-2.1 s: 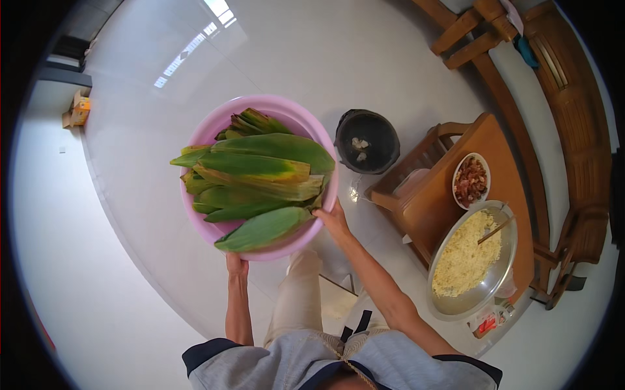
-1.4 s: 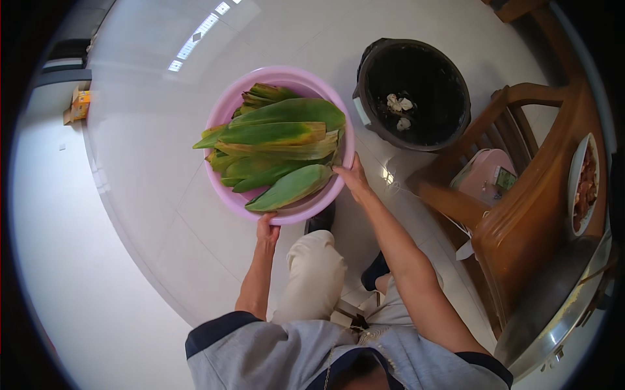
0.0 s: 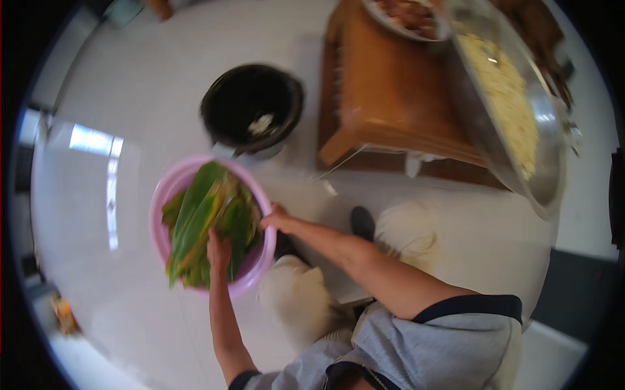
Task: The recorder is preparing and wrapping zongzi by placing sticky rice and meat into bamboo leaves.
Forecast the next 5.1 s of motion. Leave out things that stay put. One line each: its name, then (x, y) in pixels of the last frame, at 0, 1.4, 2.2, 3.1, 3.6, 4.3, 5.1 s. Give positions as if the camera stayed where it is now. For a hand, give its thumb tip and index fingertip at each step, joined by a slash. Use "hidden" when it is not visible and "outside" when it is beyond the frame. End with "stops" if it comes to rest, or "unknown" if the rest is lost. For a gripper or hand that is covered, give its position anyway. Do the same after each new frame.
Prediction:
large steel bowl of sticky rice: (506, 102) (501, 99) (503, 96) (520, 104) (528, 117) (537, 125) (537, 125)
white bowl of meat: (407, 15) (407, 15) (407, 15) (407, 15) (407, 15) (407, 15) (430, 55)
left hand: (227, 239)/(214, 228) (225, 229)/(220, 216) (249, 247)/(248, 239) (323, 210)/(326, 215) (305, 213)/(306, 220) (312, 219)/(301, 216) (298, 225)/(287, 219)
right hand: (261, 226)/(264, 213) (540, 175)/(531, 162) (556, 182)/(566, 175) (510, 162)/(519, 142) (540, 202)/(543, 192) (425, 59)/(414, 61) (431, 81)/(421, 73)

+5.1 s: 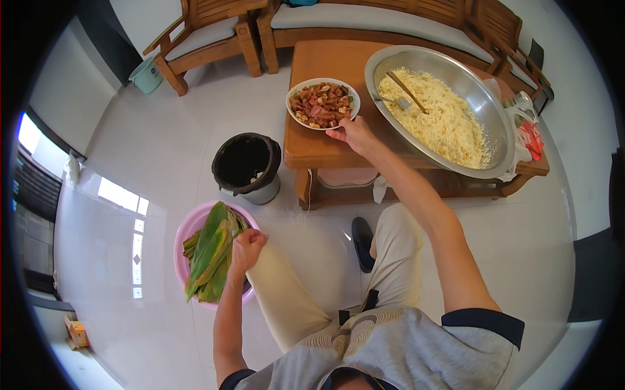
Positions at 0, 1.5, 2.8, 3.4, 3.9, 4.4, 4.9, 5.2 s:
green bamboo leaf with yellow edges: hidden (215, 250) (208, 262) (241, 228) (248, 248) (258, 266) (258, 247) (247, 258)
yellowish-brown bamboo leaf: hidden hidden (240, 300) (211, 225) (210, 227) (225, 234) (236, 220) (234, 241)
dark green bamboo leaf: (230, 267) (230, 267) (230, 267) (230, 267) (230, 267) (230, 267) (230, 267) (212, 265)
left hand: (265, 237)/(260, 236) (212, 276)/(205, 271) (220, 287)/(211, 276) (244, 276)/(236, 264) (243, 255)/(235, 240) (254, 268)/(248, 261) (244, 273)/(232, 268) (225, 276)/(221, 274)
right hand: (340, 120)/(335, 116) (339, 223)/(348, 225) (219, 262)/(212, 252) (242, 234)/(236, 225) (239, 221)/(231, 205) (244, 243)/(238, 234) (248, 222)/(247, 213) (236, 236)/(236, 233)

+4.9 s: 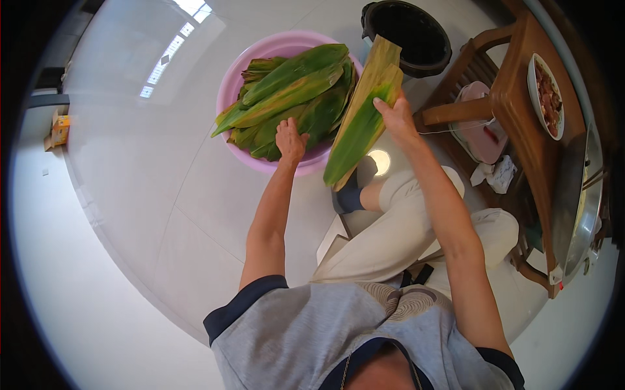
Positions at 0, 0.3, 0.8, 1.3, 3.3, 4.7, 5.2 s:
green bamboo leaf with yellow edges: (362, 129) (332, 127) (319, 125) (333, 99) (510, 185) (480, 231) (485, 193)
yellowish-brown bamboo leaf: (371, 83) (337, 98) (314, 110) (342, 96) stops
dark green bamboo leaf: (317, 119) (293, 112) (279, 134) (280, 128) (491, 184) (470, 232) (472, 192)
left hand: (305, 135)/(295, 121) (282, 125)/(279, 120) (271, 146)/(271, 141) (275, 137)/(273, 132) (507, 200)/(512, 179) (477, 224)/(501, 222) (474, 195)/(475, 166)
right hand: (377, 96)/(381, 85) (340, 95)/(340, 91) (334, 102)/(333, 101) (355, 78)/(356, 74) (529, 199)/(534, 185) (500, 207)/(508, 195) (510, 211)/(538, 200)

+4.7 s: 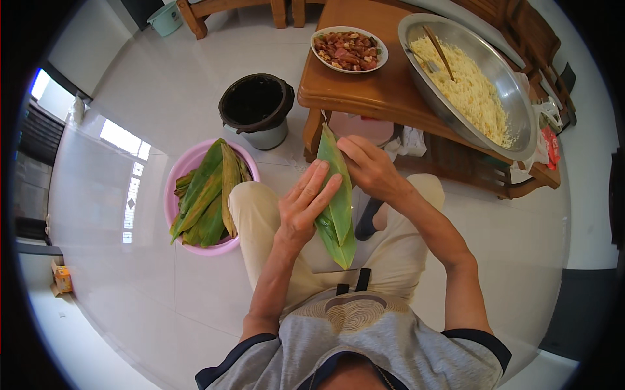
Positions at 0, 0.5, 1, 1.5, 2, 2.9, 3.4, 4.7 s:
green bamboo leaf with yellow edges: (335, 195) (283, 168) (283, 182) (274, 189) (253, 188) (282, 175) (284, 144) (320, 202)
dark green bamboo leaf: (337, 203) (286, 175) (286, 187) (297, 203) (306, 180) (308, 180) (298, 159) (324, 205)
left hand: (326, 192)/(334, 174) (276, 176)/(260, 160) (251, 196)/(246, 175) (273, 195)/(269, 179) (255, 187)/(256, 176) (292, 181)/(294, 169) (322, 189)/(304, 162) (309, 194)/(311, 172)
right hand: (347, 165)/(337, 150) (343, 160)/(346, 128) (319, 131)/(314, 128) (278, 149)/(277, 141) (302, 150)/(295, 144) (301, 151)/(295, 140) (334, 125)/(330, 112) (323, 174)/(310, 157)

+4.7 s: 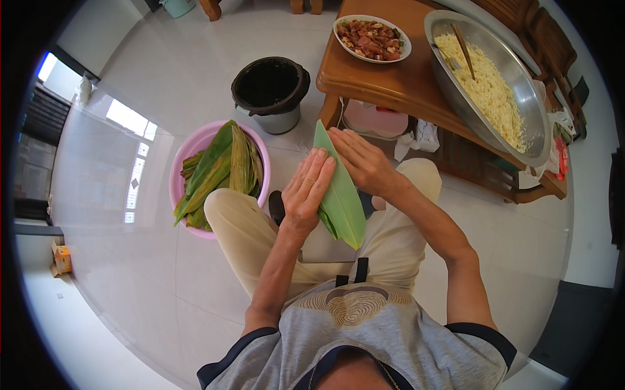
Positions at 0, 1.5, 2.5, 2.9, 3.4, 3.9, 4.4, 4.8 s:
green bamboo leaf with yellow edges: (337, 190) (415, 99) (394, 40) (387, 24) (439, 12) (449, 13) (461, 23) (466, 31)
dark green bamboo leaf: (341, 193) (418, 107) (398, 48) (392, 31) (443, 19) (452, 20) (463, 29) (468, 37)
metal spoon: (448, 58) (448, 58) (448, 58) (425, 50) (502, 52) (485, 55) (507, 72) (532, 54)
pair of wooden chopsticks: (463, 51) (463, 51) (507, 135) stops
left hand: (326, 180)/(330, 158) (419, 173)/(420, 158) (424, 107)/(419, 79) (419, 88)/(412, 60) (458, 71)/(458, 53) (464, 65)/(463, 51) (469, 72)/(466, 59) (471, 77)/(471, 63)
right hand: (341, 162)/(330, 142) (415, 142)/(411, 98) (505, 133)/(494, 119) (434, 63)/(429, 57) (504, 48)/(499, 52) (474, 52)/(470, 60) (506, 68)/(499, 70) (531, 49)/(524, 52)

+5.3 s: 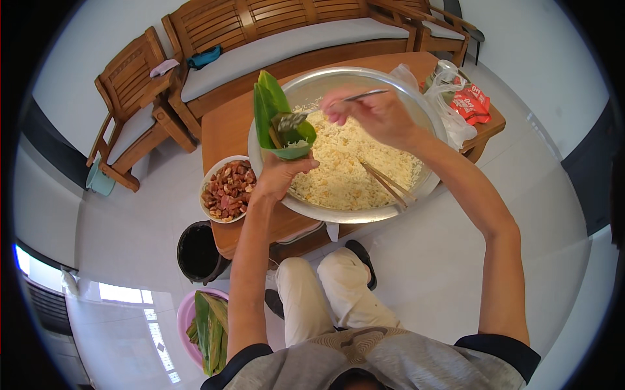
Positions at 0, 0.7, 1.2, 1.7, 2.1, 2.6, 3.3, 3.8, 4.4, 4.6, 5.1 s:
metal spoon: (322, 107) (362, 121) (323, 113) (391, 141) (402, 173) stops
pair of wooden chopsticks: (387, 183) (387, 183) (387, 183) (387, 183) (390, 191) (406, 78) (361, 82) (312, 95) (319, 73) (306, 81) (320, 69)
left hand: (315, 163)/(309, 145) (316, 164)/(305, 144) (318, 166)/(308, 151) (319, 168)/(311, 153) (318, 168)/(311, 153) (323, 172)/(313, 150) (323, 171)/(315, 155) (321, 173)/(313, 157) (321, 168)/(313, 155) stops
right hand: (334, 109)/(323, 108) (364, 109)/(359, 118) (335, 115)/(322, 116) (400, 150)/(392, 148) (373, 181)/(369, 183) (396, 55)/(386, 80) (339, 61)/(337, 85) (284, 109)/(296, 116) (286, 82)/(297, 89) (278, 96)/(289, 102) (288, 74)/(298, 82)

